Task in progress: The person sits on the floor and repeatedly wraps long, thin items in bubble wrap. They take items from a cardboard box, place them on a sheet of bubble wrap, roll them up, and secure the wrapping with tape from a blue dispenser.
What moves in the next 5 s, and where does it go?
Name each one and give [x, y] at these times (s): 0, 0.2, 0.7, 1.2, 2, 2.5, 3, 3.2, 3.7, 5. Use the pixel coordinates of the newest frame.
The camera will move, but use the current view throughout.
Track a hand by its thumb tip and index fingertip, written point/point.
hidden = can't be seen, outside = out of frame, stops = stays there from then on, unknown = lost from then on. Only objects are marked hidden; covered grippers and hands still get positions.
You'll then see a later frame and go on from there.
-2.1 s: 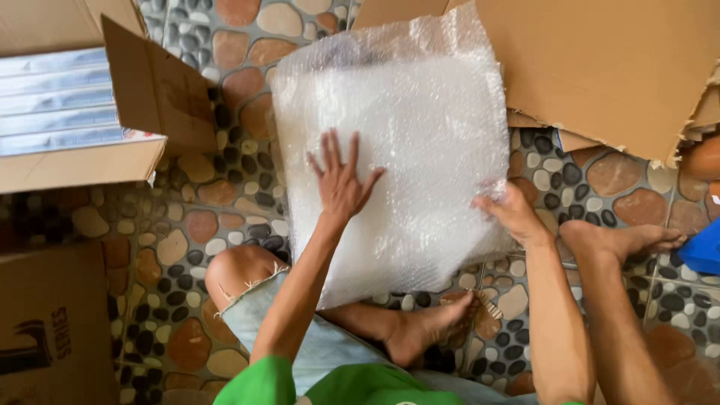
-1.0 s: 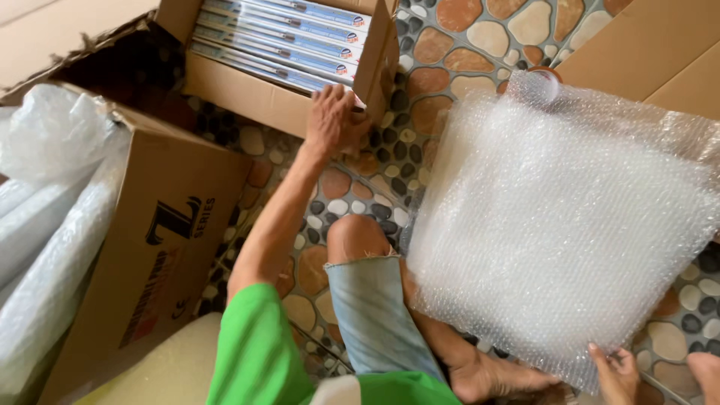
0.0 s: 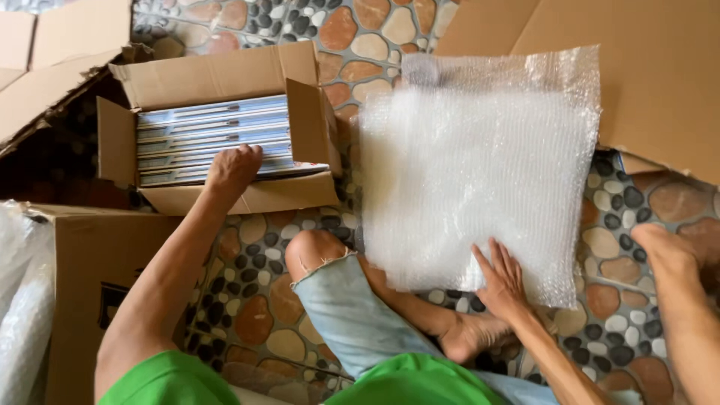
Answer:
long slim blue-white package: [219, 175] [215, 170] [459, 227] [464, 233] [463, 234] [459, 233] [459, 252] [459, 253] [462, 239] [441, 258]
bubble wrap sheet: [475, 189] [475, 189] [475, 189] [475, 189] [478, 184] [478, 184] [487, 194] [484, 196] [488, 179] [474, 195]
left hand: [249, 160]/[251, 159] [246, 177]/[243, 158] [484, 238]/[500, 221] [454, 241]/[463, 222] [455, 221]/[450, 218] [367, 176]/[368, 173] [466, 261]/[457, 239] [463, 265]/[450, 239] [472, 246]/[452, 223] [448, 274]/[450, 238]
right hand: [480, 288]/[475, 247] [464, 294]/[473, 258] [466, 284]/[465, 257] [484, 283]/[482, 280] [503, 234]/[510, 231] [514, 253]/[522, 237] [510, 274]/[525, 259] [509, 278]/[530, 258] [482, 262]/[494, 238] [465, 264]/[478, 250]

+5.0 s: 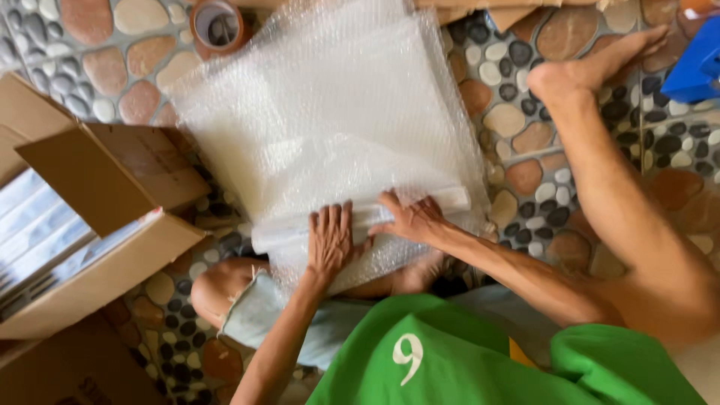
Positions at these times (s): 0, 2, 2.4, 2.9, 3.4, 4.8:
long slim blue-white package: [360, 219] [338, 197] [350, 200] [365, 206] [371, 206] [145, 356]
bubble wrap sheet: [343, 158] [340, 200] [350, 204] [363, 211] [370, 211] [145, 356]
blue tape dispenser: [694, 71] [688, 94] [495, 125] [492, 136] stops
left hand: [366, 241]/[349, 207] [357, 197]/[352, 194] [369, 204]/[362, 195] [386, 211]/[381, 198] [400, 212]/[386, 190] [80, 242]/[24, 217]
right hand: [371, 232]/[383, 203] [660, 58]/[652, 69] [484, 157]/[516, 147] [518, 158]/[521, 154] [399, 205]/[411, 199] [368, 254]/[352, 205]

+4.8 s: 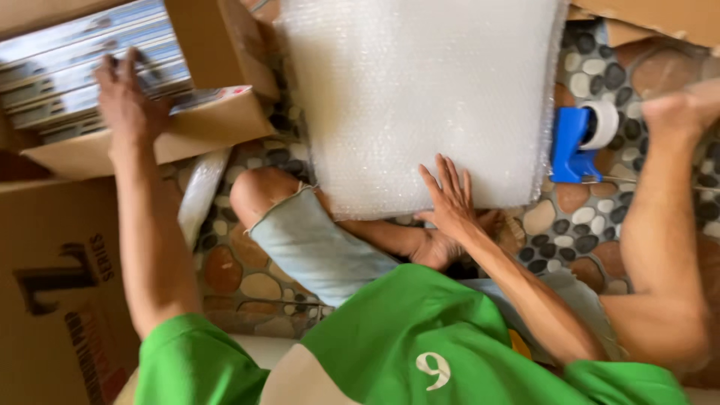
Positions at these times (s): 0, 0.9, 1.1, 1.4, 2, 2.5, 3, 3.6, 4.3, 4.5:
long slim blue-white package: hidden [114, 80] [262, 123] [423, 148] [429, 146] [423, 147] [418, 160] [428, 114] [443, 19] [397, 47]
bubble wrap sheet: [422, 101] [422, 101] [422, 101] [422, 101] [426, 110] [419, 97] [423, 85] [428, 63] [446, 13] [400, 44]
left hand: [167, 102]/[132, 55] [137, 94]/[95, 90] [290, 118]/[282, 103] [445, 160]/[455, 134] [428, 158]/[428, 128] [407, 139]/[406, 126] [417, 176]/[398, 149] [430, 117]/[421, 105] [448, 38]/outside [417, 44]/[437, 32]
right hand: [416, 220]/[423, 167] [429, 204]/[428, 198] [430, 199]/[433, 198] [433, 203]/[439, 186] [452, 185]/[452, 182] [460, 156]/[471, 142] [482, 179]/[508, 155] [435, 108]/[457, 78] [468, 37]/[471, 7] [433, 77]/[447, 63]

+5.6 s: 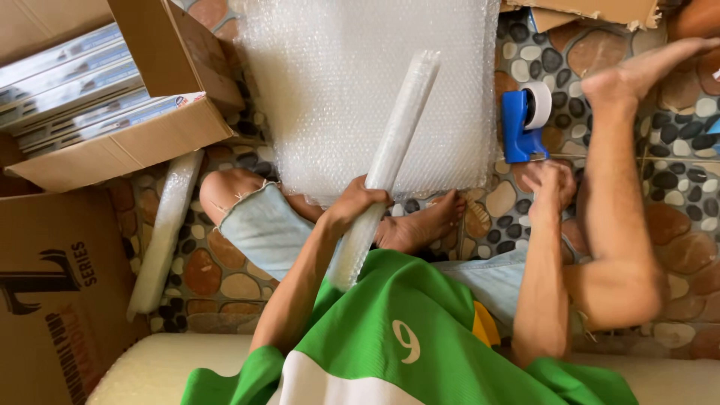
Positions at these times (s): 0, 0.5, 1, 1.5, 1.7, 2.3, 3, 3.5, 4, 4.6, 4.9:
long slim blue-white package: [385, 169] [398, 150] [368, 174] [202, 243] stops
long slim blue-white package: hidden hidden hidden hidden hidden hidden [386, 133] [397, 130] [394, 133] [389, 138] [391, 150]
bubble wrap sheet: [385, 169] [398, 150] [368, 174] [202, 243] stops
bubble wrap sheet: [371, 96] [371, 96] [371, 96] [371, 96] [371, 96] [371, 96] [371, 96] [371, 96] [378, 73] [379, 77] [383, 83]
left hand: [394, 201]/[390, 190] [409, 187]/[384, 154] [332, 229]/[336, 195] [128, 181]/[84, 166] [115, 117]/[94, 89] unknown
right hand: [545, 161]/[547, 161] [398, 165]/[414, 166] [339, 200]/[340, 183] [394, 195]/[395, 174] [402, 180]/[400, 177] [403, 178]/[403, 177] [401, 173]/[404, 172] [403, 171]/[404, 172] [401, 109]/[405, 105] [444, 144]/[454, 117] [444, 165]/[461, 142]

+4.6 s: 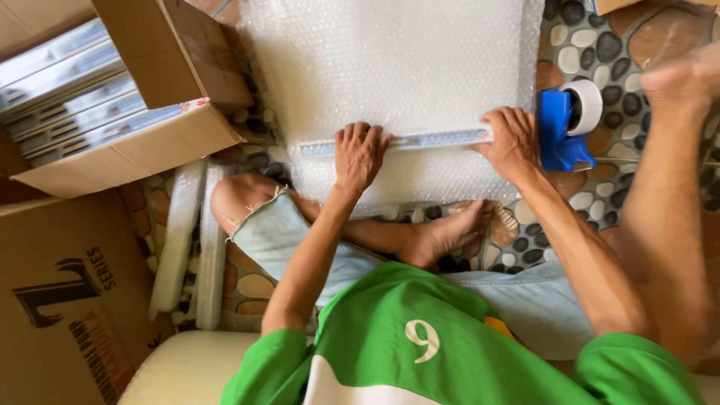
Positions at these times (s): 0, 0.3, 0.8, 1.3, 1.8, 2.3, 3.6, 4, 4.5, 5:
long slim blue-white package: [405, 142] [407, 155] [408, 137] [402, 57] [367, 35] [382, 173] [373, 185] [187, 231] [187, 238] [187, 238]
bubble wrap sheet: [396, 79] [400, 85] [397, 70] [398, 19] [367, 30] [383, 175] [372, 187] [186, 232] [187, 238] [187, 238]
left hand: [392, 140]/[380, 132] [399, 174]/[375, 147] [399, 133]/[375, 117] [408, 55]/[385, 17] [371, 43]/[381, 7] [352, 218]/[342, 180] [369, 238]/[367, 198] [203, 255]/[164, 229] [110, 93]/[73, 39] [18, 115]/[23, 120]
right hand: [466, 149]/[479, 120] [465, 173]/[485, 147] [425, 153]/[428, 127] [412, 25]/[426, 2] [384, 55]/[397, 25] [573, 141]/[585, 129] [346, 206]/[386, 163] [395, 192]/[405, 171] [413, 184]/[418, 159] [414, 181]/[407, 164]

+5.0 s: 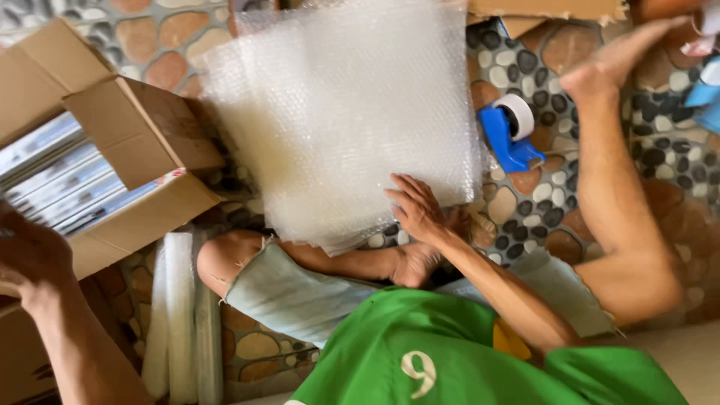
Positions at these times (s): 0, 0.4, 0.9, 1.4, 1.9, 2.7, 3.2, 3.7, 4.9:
long slim blue-white package: hidden [367, 162] [373, 159] [366, 157] [365, 157] [368, 175] [372, 165] [364, 95] [364, 209]
bubble wrap sheet: [349, 118] [349, 118] [349, 118] [353, 120] [355, 110] [359, 116] [363, 98] [361, 57] [371, 214]
left hand: [1, 218]/[6, 222] [383, 170]/[392, 145] [363, 170]/[370, 150] [391, 190]/[366, 149] [357, 153]/[350, 123] [381, 182]/[358, 166] [385, 172]/[359, 152] [376, 88]/[355, 54] [377, 246]/[366, 220]
right hand: [396, 205]/[386, 191] [386, 206]/[387, 201] [395, 203]/[393, 197] [398, 180]/[394, 181] [413, 167]/[419, 142] [428, 178]/[444, 155] [389, 197]/[393, 161] [382, 66]/[391, 50] [519, 152]/[530, 135]

